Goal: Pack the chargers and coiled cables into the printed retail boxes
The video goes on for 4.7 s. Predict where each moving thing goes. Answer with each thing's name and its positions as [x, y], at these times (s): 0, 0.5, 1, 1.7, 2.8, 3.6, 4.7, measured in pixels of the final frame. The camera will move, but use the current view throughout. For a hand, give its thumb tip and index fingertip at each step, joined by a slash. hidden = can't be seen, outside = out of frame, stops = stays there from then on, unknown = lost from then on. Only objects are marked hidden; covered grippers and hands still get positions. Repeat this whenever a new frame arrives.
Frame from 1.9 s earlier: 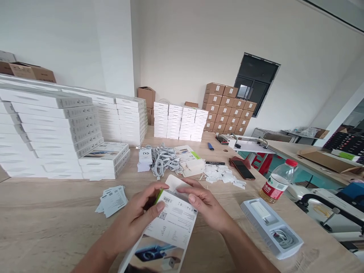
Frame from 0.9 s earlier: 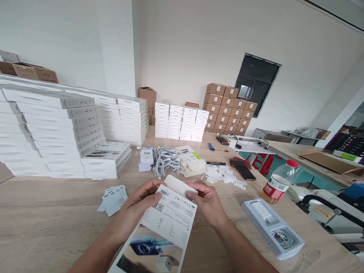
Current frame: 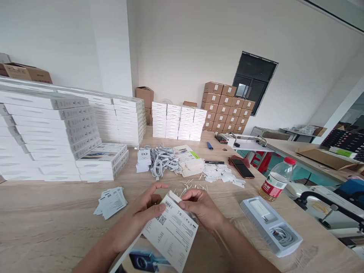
white printed retail box: [159, 241] [160, 241] [158, 233] [157, 227] [98, 158] [103, 149] [103, 149]
white printed retail box with green side: [185, 153] [185, 153] [185, 153] [185, 153] [185, 153] hidden [158, 239]
left hand: [166, 201]/[169, 186] [166, 201]/[170, 190] [162, 191]/[163, 185] [156, 187]/[157, 180] [149, 212]/[157, 214] [153, 203]/[157, 207] [157, 218]/[164, 204]
right hand: [179, 205]/[183, 201] [179, 206]/[181, 204] [186, 192]/[183, 198] [184, 191]/[179, 185] [107, 157]/[110, 164] [180, 160]/[175, 150] [186, 205]/[181, 188]

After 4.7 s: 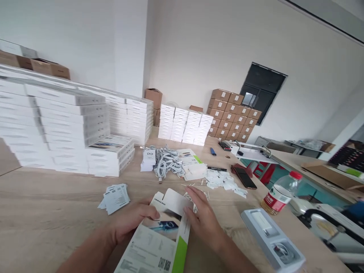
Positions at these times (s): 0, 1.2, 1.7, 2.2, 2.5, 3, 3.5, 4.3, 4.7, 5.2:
white printed retail box with green side: [156, 239] [150, 254] [148, 255] [153, 264] [159, 259] [151, 268] [152, 272] outside outside [150, 269]
small white hang tab: hidden hidden hidden hidden [209, 187] [177, 209] [177, 216] [178, 220] [179, 221] [178, 214]
left hand: [160, 216]/[167, 204] [179, 222]/[175, 227] [180, 223]/[178, 225] [178, 225]/[173, 226] [176, 227]/[170, 228] [178, 218]/[176, 225] [178, 217]/[177, 228] [181, 223]/[180, 235] [181, 226]/[177, 238] [176, 214]/[171, 228]
right hand: [188, 208]/[185, 190] [186, 215]/[182, 220] [185, 215]/[181, 220] [215, 188]/[213, 182] [212, 189]/[208, 187] [183, 211]/[181, 219] [180, 213]/[174, 218] [181, 217]/[180, 232] [183, 218]/[182, 233] [209, 200]/[203, 202]

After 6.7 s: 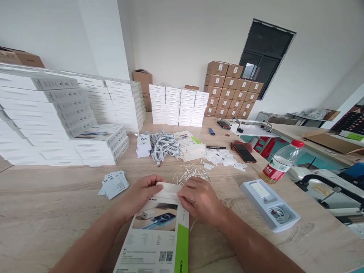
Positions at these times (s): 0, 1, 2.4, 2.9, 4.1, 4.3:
white printed retail box with green side: [156, 231] [153, 229] [165, 226] [170, 225] [158, 211] [158, 211]
small white hang tab: [169, 196] [172, 194] [175, 190] hidden hidden hidden
left hand: [166, 185]/[165, 186] [167, 185]/[162, 181] [173, 186]/[168, 173] [174, 184]/[166, 163] [153, 166]/[176, 175] [156, 167]/[182, 180]
right hand: [182, 193]/[182, 202] [182, 199]/[180, 180] [182, 188]/[183, 179] [184, 184]/[187, 180] [194, 171]/[198, 170] [190, 179]/[189, 174]

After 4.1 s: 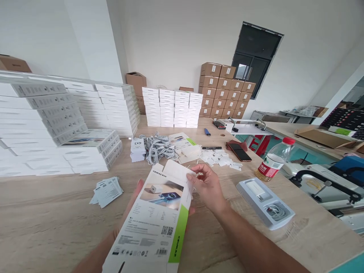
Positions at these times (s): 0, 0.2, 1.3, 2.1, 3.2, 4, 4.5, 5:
white printed retail box with green side: [152, 218] [153, 219] [167, 204] [156, 231] [158, 234] [157, 227] [157, 228] [160, 236]
left hand: [146, 171]/[171, 179] [149, 173]/[177, 184] [158, 174]/[143, 161] [158, 183]/[163, 178] [163, 189]/[165, 181] [160, 183]/[163, 181] [159, 183]/[162, 180] [162, 194]/[167, 192]
right hand: [189, 174]/[193, 173] [185, 182]/[184, 178] [184, 180]/[182, 165] [183, 181]/[182, 178] [179, 190]/[182, 194] [180, 185]/[180, 193] [178, 186]/[177, 186] [177, 192]/[180, 202]

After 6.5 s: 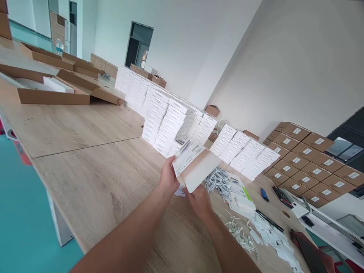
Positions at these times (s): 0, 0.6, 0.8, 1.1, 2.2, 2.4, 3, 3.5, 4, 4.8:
white printed retail box with green side: [191, 162] [210, 177] [217, 183] [220, 192] [228, 192] [226, 194] [233, 200] [238, 202] [248, 233] [244, 220]
plastic tray with charger and coiled cable: outside outside outside outside outside outside [263, 214] [262, 211] [261, 208] [258, 207]
small white hang tab: hidden hidden [203, 165] hidden hidden [206, 177] [210, 186] [212, 194] [249, 271] [237, 240]
small white printed card: [182, 191] [260, 217] [282, 218] [265, 220] hidden hidden hidden hidden hidden hidden
left hand: [179, 156]/[184, 153] [196, 166]/[197, 166] [202, 172]/[201, 172] [208, 181]/[208, 180] [212, 189]/[216, 186] [214, 191]/[215, 189] [225, 204]/[221, 197] [232, 213]/[231, 200] [244, 214]/[234, 184] [240, 213]/[231, 188]
right hand: [186, 188]/[183, 192] [264, 222]/[262, 234] [282, 226]/[275, 225] [264, 230]/[252, 220] outside outside/[314, 272] [262, 213]/[275, 204] [259, 218]/[263, 211] [272, 229]/[281, 211] [265, 230]/[265, 216]

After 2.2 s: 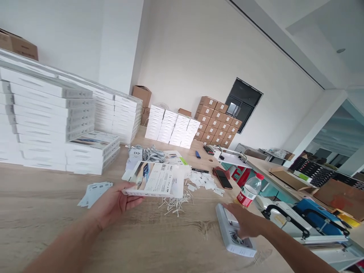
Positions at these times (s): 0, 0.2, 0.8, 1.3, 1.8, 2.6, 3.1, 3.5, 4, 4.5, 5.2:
white printed retail box with green side: [155, 180] [153, 183] [159, 184] [165, 183] [170, 206] [166, 197] [162, 214] [157, 216] [155, 213] [157, 220] [156, 227]
plastic tray with charger and coiled cable: [235, 230] [224, 219] [186, 179] [182, 179] [176, 179] [174, 179] hidden hidden hidden hidden hidden
small white hang tab: hidden [126, 178] [131, 186] [137, 192] [172, 237] [161, 219] [155, 250] [148, 248] [139, 246] hidden hidden
left hand: [137, 186]/[141, 181] [139, 188]/[141, 184] [150, 194]/[149, 188] [156, 198]/[159, 185] [163, 194]/[156, 170] [160, 195]/[152, 176] [156, 193]/[155, 182] [157, 190]/[155, 179] [155, 186]/[153, 176] [156, 188]/[155, 180] [161, 194]/[162, 188]
right hand: [242, 238]/[223, 205] [229, 217]/[219, 194] [187, 179]/[195, 166] [183, 185]/[189, 176] [186, 190]/[194, 171] [184, 193]/[183, 182] [189, 189]/[184, 187] [189, 187]/[181, 185] [185, 192]/[179, 183] [183, 189]/[176, 196] [180, 193]/[178, 200]

